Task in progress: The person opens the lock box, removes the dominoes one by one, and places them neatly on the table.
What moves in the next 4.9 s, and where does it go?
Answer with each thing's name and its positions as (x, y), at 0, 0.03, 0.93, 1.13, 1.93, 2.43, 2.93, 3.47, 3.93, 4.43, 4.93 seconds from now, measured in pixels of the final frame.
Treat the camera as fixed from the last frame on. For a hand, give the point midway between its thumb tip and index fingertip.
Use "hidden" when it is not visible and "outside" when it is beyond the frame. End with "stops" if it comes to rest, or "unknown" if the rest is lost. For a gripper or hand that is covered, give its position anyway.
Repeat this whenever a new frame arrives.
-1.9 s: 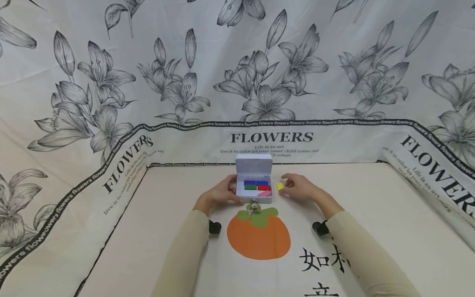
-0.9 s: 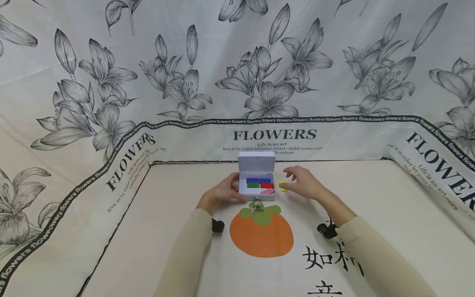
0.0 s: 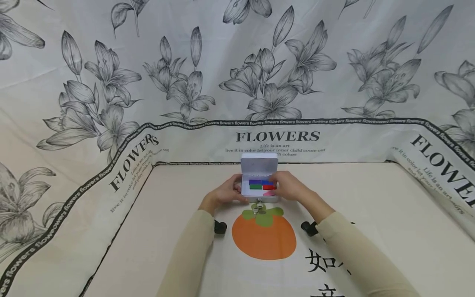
pink domino: (269, 193) (269, 193) (264, 192) (261, 192) (250, 191) (249, 192) (249, 193) (248, 192) (250, 191) (251, 188) (251, 187)
right hand: (277, 189) (277, 189) (272, 192) (269, 192) (259, 192) (263, 192) (259, 195) stops

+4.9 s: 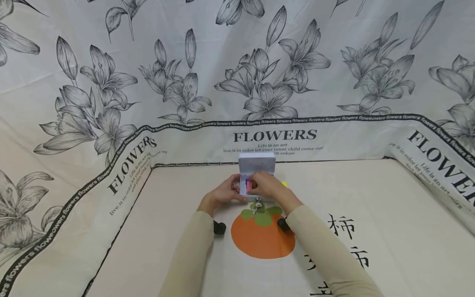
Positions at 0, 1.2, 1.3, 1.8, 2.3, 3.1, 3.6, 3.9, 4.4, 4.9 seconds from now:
pink domino: (249, 186) (252, 184) (253, 182) (267, 181) (283, 181) (295, 185) stops
right hand: (257, 191) (258, 187) (258, 187) (272, 185) (287, 183) (299, 185) stops

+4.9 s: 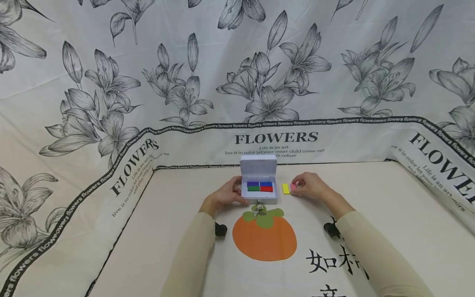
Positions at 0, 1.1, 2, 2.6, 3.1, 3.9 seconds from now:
right hand: (298, 188) (303, 186) (277, 188) (267, 189) (264, 190) (262, 192)

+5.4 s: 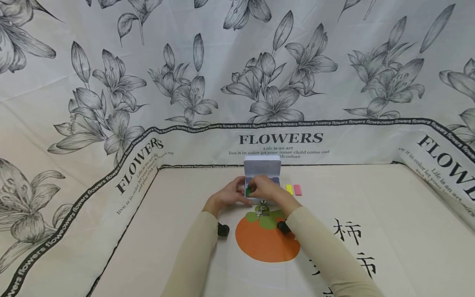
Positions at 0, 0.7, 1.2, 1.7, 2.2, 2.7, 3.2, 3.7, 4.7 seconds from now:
green domino: (249, 191) (249, 190) (254, 184) (262, 182) (272, 183) (282, 185) (297, 186) (307, 187) (306, 188)
right hand: (256, 194) (256, 192) (260, 186) (268, 184) (277, 184) (289, 186) (302, 188) (312, 188) (311, 188)

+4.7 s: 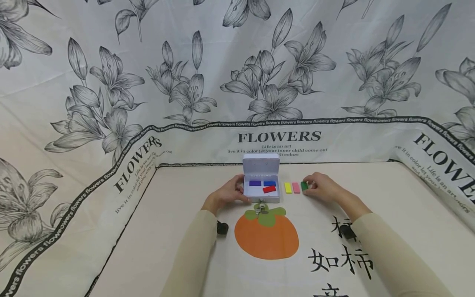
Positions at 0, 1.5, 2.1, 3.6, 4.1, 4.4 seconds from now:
right hand: (310, 186) (310, 186) (313, 187) (279, 188) (276, 189) (272, 188)

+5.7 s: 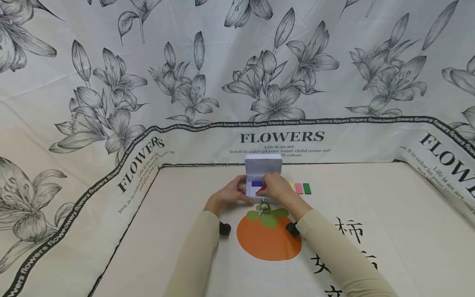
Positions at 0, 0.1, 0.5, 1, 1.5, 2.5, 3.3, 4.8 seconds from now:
red domino: (261, 191) (261, 191) (259, 190) (260, 188) (260, 185) (269, 179) (290, 180) (317, 188)
right hand: (268, 193) (268, 193) (266, 193) (266, 192) (265, 188) (274, 180) (295, 183) (321, 190)

